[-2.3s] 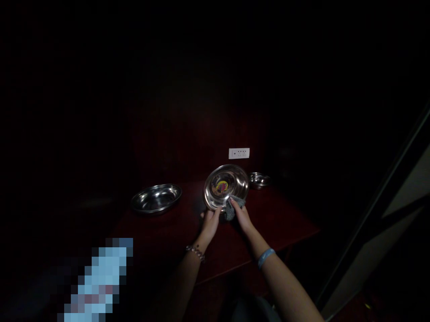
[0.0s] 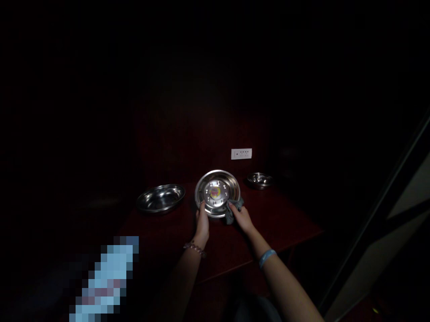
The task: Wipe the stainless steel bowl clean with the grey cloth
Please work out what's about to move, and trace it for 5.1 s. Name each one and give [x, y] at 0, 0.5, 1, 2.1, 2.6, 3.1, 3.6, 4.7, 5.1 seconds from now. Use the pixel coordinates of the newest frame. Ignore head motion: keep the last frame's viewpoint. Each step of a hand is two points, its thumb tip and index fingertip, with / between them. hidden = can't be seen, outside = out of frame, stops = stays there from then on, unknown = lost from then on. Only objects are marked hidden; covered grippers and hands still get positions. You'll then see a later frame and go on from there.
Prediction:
stainless steel bowl with sticker: [218, 193] [216, 194] [218, 196] [217, 197] [218, 197] [218, 197] [229, 190] [224, 193] [217, 193]
grey cloth: [233, 210] [232, 210] [233, 213] [233, 213] [233, 213] [233, 212] [241, 208] [238, 208] [240, 204]
left hand: [205, 201]/[209, 198] [200, 202]/[205, 197] [201, 201]/[206, 197] [201, 201]/[207, 196] [204, 202]/[207, 199] [204, 202]/[208, 199] [223, 207]/[213, 193] [226, 214]/[231, 211] [226, 210]/[228, 206]
right hand: [229, 204]/[227, 206] [228, 205]/[226, 208] [229, 205]/[228, 206] [229, 206]/[227, 208] [229, 205]/[227, 208] [230, 205]/[227, 208] [240, 201]/[237, 204] [237, 202]/[235, 208] [242, 198]/[235, 203]

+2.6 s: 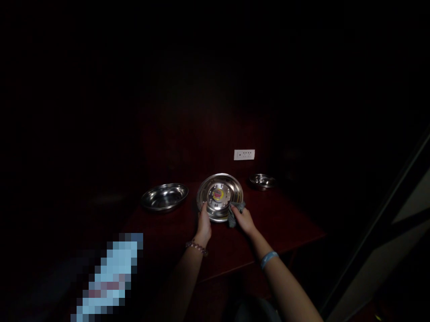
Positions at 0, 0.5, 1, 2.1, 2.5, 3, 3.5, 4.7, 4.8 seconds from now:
stainless steel bowl with sticker: [220, 197] [220, 197] [232, 191] [226, 193] [220, 193] [219, 194] [218, 197] stops
grey cloth: [235, 213] [235, 212] [243, 208] [240, 209] [242, 204] [244, 198] [239, 200] [226, 200] [224, 199]
left hand: [207, 202]/[209, 199] [207, 202]/[210, 199] [225, 207]/[215, 193] [228, 214]/[233, 212] [229, 210]/[231, 206] [210, 196]/[212, 194] [204, 198]/[208, 195] [202, 201]/[207, 195] [202, 201]/[208, 195]
right hand: [232, 205]/[229, 209] [232, 205]/[230, 208] [242, 201]/[239, 205] [239, 202]/[237, 209] [244, 199]/[237, 203] [240, 202]/[248, 194] [238, 204]/[239, 193] [223, 215]/[218, 208] [220, 218]/[214, 208]

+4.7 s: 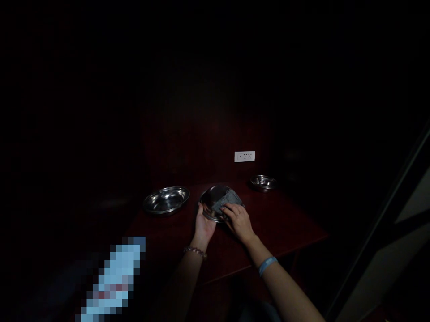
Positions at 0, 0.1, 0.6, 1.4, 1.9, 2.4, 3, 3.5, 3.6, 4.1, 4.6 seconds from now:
stainless steel bowl with sticker: [218, 202] [219, 202] [228, 203] [231, 206] [231, 208] [230, 207] [224, 202] [221, 202] stops
grey cloth: [227, 202] [225, 201] [230, 198] [234, 197] [238, 196] [243, 197] [239, 197] [238, 198] [238, 198] [241, 200] [232, 200]
left hand: [203, 204]/[208, 198] [203, 204]/[209, 198] [214, 204]/[219, 197] [218, 203]/[224, 198] [219, 203]/[226, 200] [218, 204]/[226, 200] [208, 203]/[210, 195] [204, 205]/[207, 196] [203, 205]/[206, 197] [203, 203]/[208, 196] [206, 203]/[210, 198]
right hand: [224, 218]/[219, 210] [221, 221]/[215, 211] [223, 220]/[216, 206] [229, 214]/[224, 199] [233, 210]/[229, 196] [239, 206]/[236, 193] [241, 204]/[241, 192] [238, 206]/[238, 193] [237, 207]/[236, 196] [244, 204]/[242, 197] [235, 214]/[230, 203]

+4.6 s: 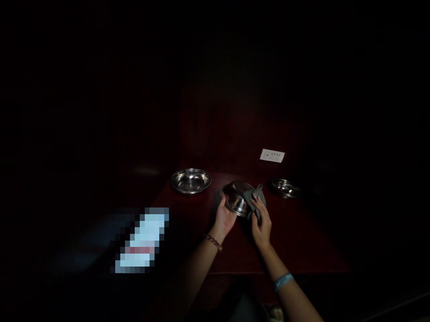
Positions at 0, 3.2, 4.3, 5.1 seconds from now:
stainless steel bowl with sticker: [239, 199] [248, 193] [254, 198] [260, 195]
grey cloth: [254, 199] [258, 211] hidden [278, 210]
left hand: [226, 194]/[232, 191] [239, 199]/[244, 200] [232, 198]/[240, 202] [245, 208]/[245, 203]
right hand: [254, 214]/[251, 202] [266, 199]/[258, 198] unknown

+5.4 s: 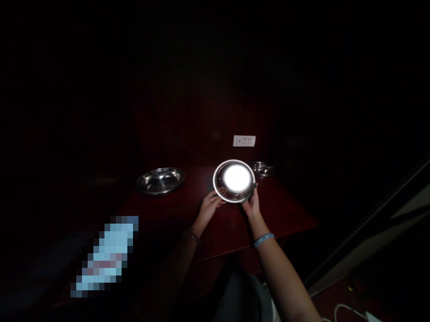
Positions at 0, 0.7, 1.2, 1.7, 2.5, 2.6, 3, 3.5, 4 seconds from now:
stainless steel bowl with sticker: [234, 181] [235, 180] [235, 181] [226, 177] [224, 186] stops
grey cloth: [253, 191] [253, 190] [253, 190] [236, 197] [239, 197] [239, 197] [246, 191] [246, 184] [246, 178]
left hand: [224, 196]/[223, 192] [225, 196]/[223, 192] [224, 196]/[223, 191] [214, 189]/[214, 184] [219, 198]/[210, 195] [218, 198]/[211, 195] [223, 203]/[227, 200] [225, 199]/[213, 185] [219, 192]/[216, 187]
right hand: [254, 183]/[244, 180] [255, 182]/[244, 179] [254, 182]/[244, 179] [244, 182]/[237, 180] [246, 184]/[238, 184] [245, 184]/[237, 184] [249, 182]/[235, 181] [244, 184]/[236, 183] [245, 183]/[242, 176]

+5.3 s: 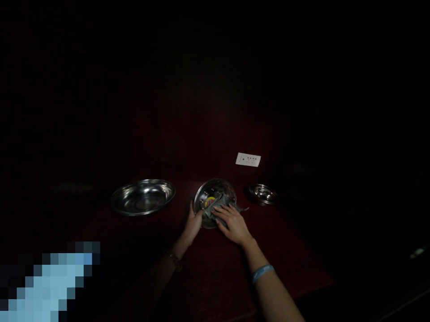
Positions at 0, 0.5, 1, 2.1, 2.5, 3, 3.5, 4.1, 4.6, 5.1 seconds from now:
grey cloth: [220, 209] [233, 199] [226, 210] [223, 213] [228, 212] [226, 214] [223, 218] stops
right hand: [217, 223]/[211, 213] [225, 215]/[221, 201] [222, 220]/[218, 215] [232, 210]/[227, 207] [238, 212]/[235, 206] [237, 219]/[227, 201] [222, 222]/[221, 206] [219, 228]/[218, 208] [218, 230]/[217, 208] [222, 226]/[221, 209]

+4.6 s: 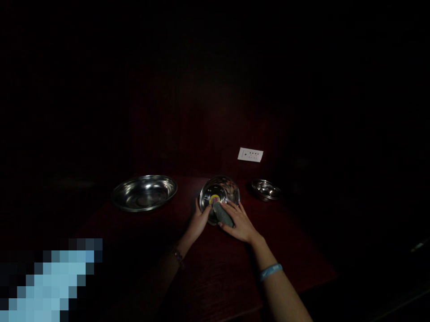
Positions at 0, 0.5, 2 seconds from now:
left hand: [211, 201]/[203, 193] [211, 205]/[204, 196] [207, 199]/[211, 202]
right hand: [221, 224]/[220, 202] [225, 220]/[223, 203] [227, 211]/[216, 198]

